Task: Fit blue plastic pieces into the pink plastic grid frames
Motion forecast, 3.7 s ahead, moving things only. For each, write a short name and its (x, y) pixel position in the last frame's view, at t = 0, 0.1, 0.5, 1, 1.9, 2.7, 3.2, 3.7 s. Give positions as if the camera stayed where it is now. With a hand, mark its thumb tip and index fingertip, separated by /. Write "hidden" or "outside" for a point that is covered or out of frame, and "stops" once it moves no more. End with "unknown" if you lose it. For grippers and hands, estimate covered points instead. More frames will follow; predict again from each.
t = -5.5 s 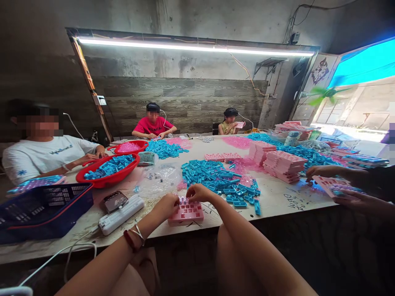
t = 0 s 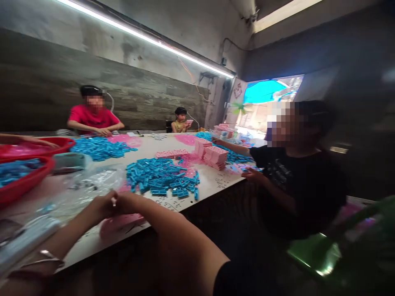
pink plastic grid frame: (122, 220) (123, 222) (123, 217) (123, 222) (124, 205) (126, 203) (127, 205) (131, 222)
left hand: (115, 210)/(115, 203) (114, 213)/(117, 204) (103, 211)/(111, 205) (109, 214)/(117, 207) (121, 198)/(118, 194) (121, 197)/(120, 191) (122, 198)/(120, 195) (88, 212)/(92, 206)

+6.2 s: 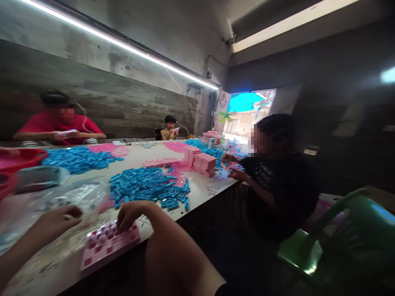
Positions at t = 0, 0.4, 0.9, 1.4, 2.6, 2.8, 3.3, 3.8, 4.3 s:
left hand: (84, 214)/(83, 215) (101, 232)/(107, 227) (104, 233)/(111, 229) (103, 233)/(109, 233) (105, 230)/(103, 234) (104, 229)/(103, 234) (104, 228)/(109, 229) (105, 227)/(108, 230) (97, 238)/(101, 232)
right hand: (122, 233)/(123, 230) (117, 233)/(115, 230) (115, 230)/(113, 228) (116, 229)/(114, 226) (116, 229)/(115, 227) (116, 229)/(114, 226) (115, 229)/(114, 226) (116, 228)/(114, 226) (114, 227)/(111, 225)

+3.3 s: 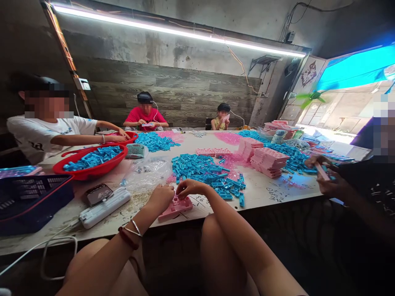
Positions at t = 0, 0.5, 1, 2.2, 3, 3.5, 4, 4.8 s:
left hand: (170, 195)/(173, 197) (171, 195)/(172, 198) (166, 201)/(168, 197) (166, 203)/(166, 199) (166, 203)/(166, 200) (167, 202)/(167, 199) (169, 200)/(169, 199) (170, 199)/(169, 200)

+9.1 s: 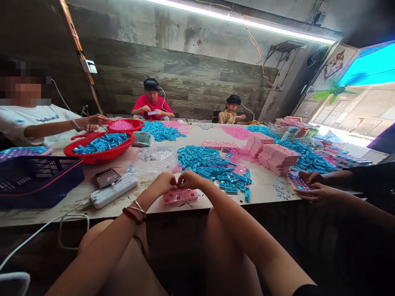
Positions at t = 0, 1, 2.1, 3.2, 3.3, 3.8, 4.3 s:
pink plastic grid frame: (180, 195) (180, 195) (180, 195) (185, 195) (184, 195) (181, 185) (180, 191)
left hand: (175, 188)/(175, 187) (174, 189)/(176, 185) (175, 191)/(179, 180) (184, 188)/(191, 184) (184, 188)/(191, 184) (176, 177)/(177, 168) (181, 167)/(179, 165)
right hand: (179, 189)/(177, 187) (179, 188)/(179, 189) (178, 182)/(178, 179) (187, 189)/(188, 188) (187, 190)/(188, 189) (180, 188)/(186, 184) (175, 186)/(179, 183)

